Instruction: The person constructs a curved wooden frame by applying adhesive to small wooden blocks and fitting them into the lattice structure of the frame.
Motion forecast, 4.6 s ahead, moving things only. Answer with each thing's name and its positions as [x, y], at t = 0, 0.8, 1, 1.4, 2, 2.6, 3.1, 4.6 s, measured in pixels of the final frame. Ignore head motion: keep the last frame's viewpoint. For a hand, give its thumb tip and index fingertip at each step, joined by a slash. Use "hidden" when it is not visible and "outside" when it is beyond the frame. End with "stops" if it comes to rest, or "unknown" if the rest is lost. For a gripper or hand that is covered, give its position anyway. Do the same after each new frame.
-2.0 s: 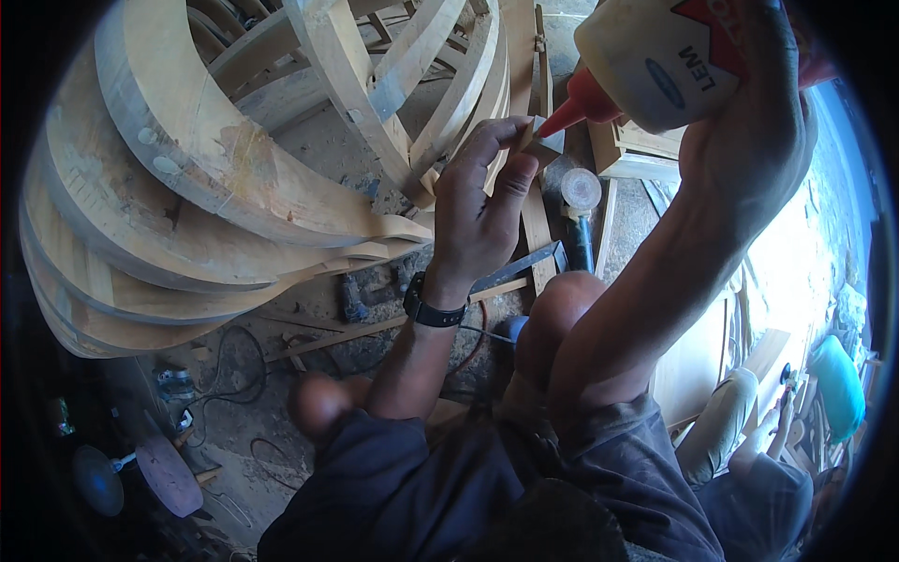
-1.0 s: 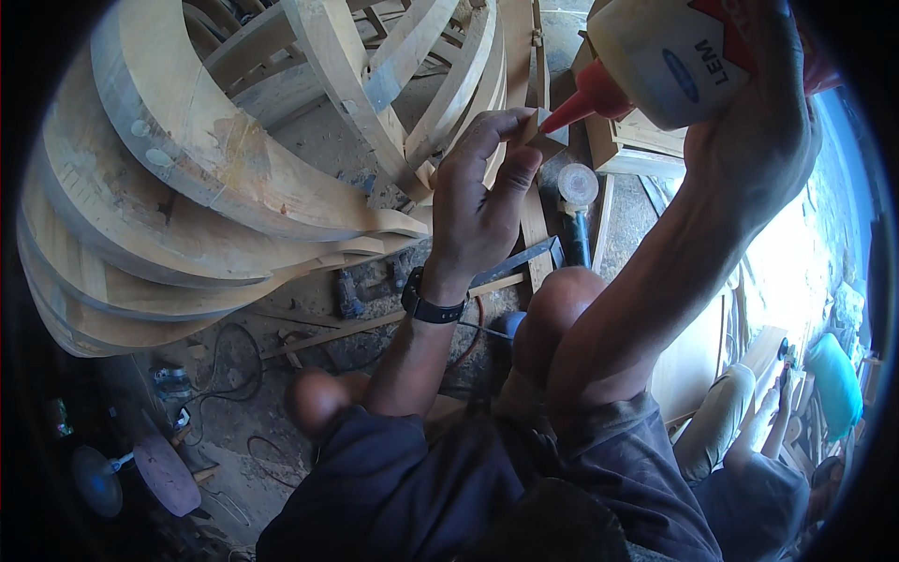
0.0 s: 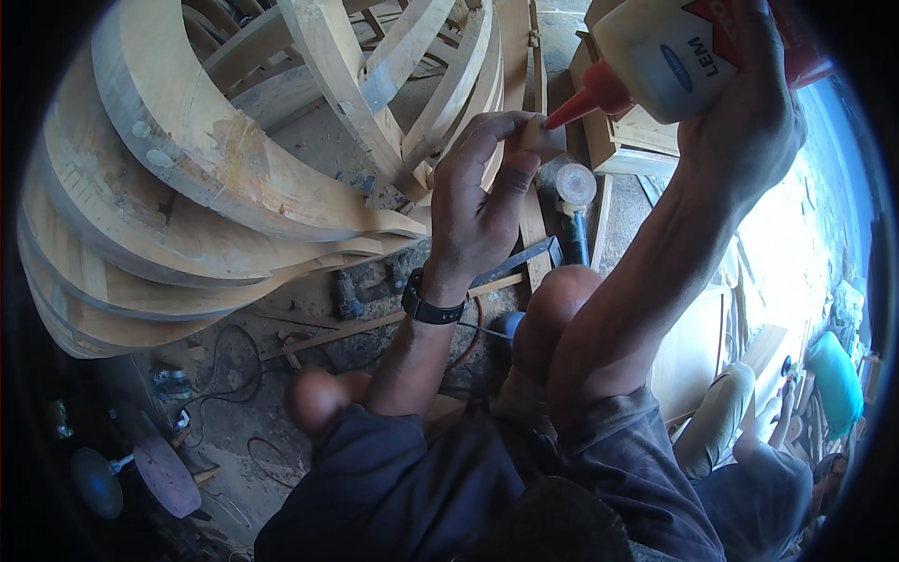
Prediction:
red and white glue bottle: [700, 45] [608, 39] [617, 40] [610, 43] [605, 41] [612, 39] [602, 37] [730, 78]
small wooden block: [544, 138] [539, 104] [564, 98] [547, 110] [529, 127] [526, 129] [512, 137] [513, 92]
left hand: [540, 150]/[529, 121] [612, 96]/[596, 62] [617, 88]/[609, 65] [557, 94]/[579, 75] [558, 125]/[568, 104] [562, 128]/[567, 106] [546, 127]/[558, 115] [558, 86]/[540, 78]

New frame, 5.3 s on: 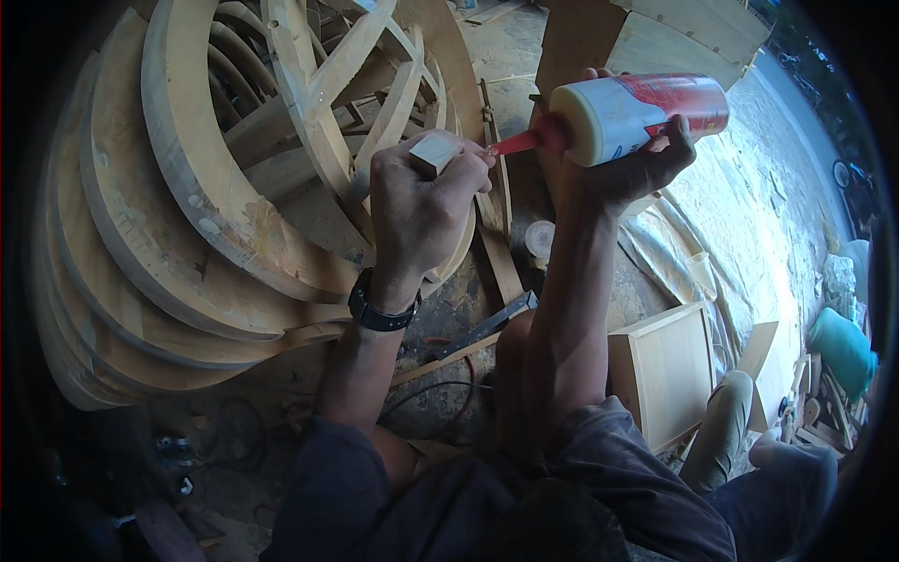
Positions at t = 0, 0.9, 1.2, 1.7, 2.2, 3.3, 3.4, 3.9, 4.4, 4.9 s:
red and white glue bottle: [632, 115] [655, 115] [654, 113] [645, 112] [651, 116] [651, 115] [651, 115] [655, 120] [624, 106] [577, 109]
small wooden block: [431, 155] [433, 149] [427, 146] [419, 148] [434, 153] [433, 150] [431, 150] [447, 155] [455, 164] [433, 159]
left hand: [476, 155]/[484, 160] [475, 148]/[482, 164] [471, 144]/[482, 162] [464, 149]/[476, 156] [484, 149]/[495, 159] [472, 154]/[480, 171] [469, 153]/[479, 170] [493, 151]/[506, 148] [492, 155]/[501, 162] [487, 149]/[501, 149]
right hand: [684, 124]/[644, 77] [708, 138]/[676, 70] [703, 134]/[671, 60] [701, 136]/[663, 66] [709, 141]/[664, 73] [704, 141]/[669, 59] [706, 143]/[670, 60] [708, 146]/[664, 77] [678, 111]/[630, 68] [623, 90]/[575, 73]

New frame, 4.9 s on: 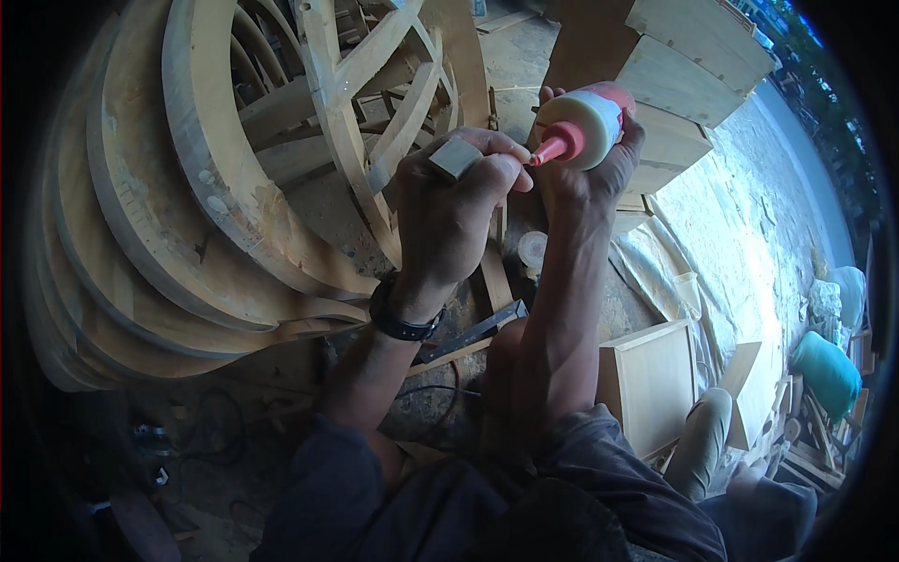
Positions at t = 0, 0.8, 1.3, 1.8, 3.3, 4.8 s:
red and white glue bottle: [586, 125] [591, 124] [600, 127] stops
small wooden block: [452, 160] [485, 176] [496, 187] [494, 182] [477, 164] [500, 186]
left hand: [506, 156]/[517, 157] [527, 158]/[521, 150] [532, 172]/[523, 158] [516, 170]/[513, 165] [518, 171]/[522, 176] [523, 176]/[516, 168]
right hand: [632, 111]/[586, 90] [637, 114]/[591, 91] [648, 117]/[603, 93] [645, 112]/[602, 90] [646, 112]/[601, 93] [650, 117]/[610, 91]

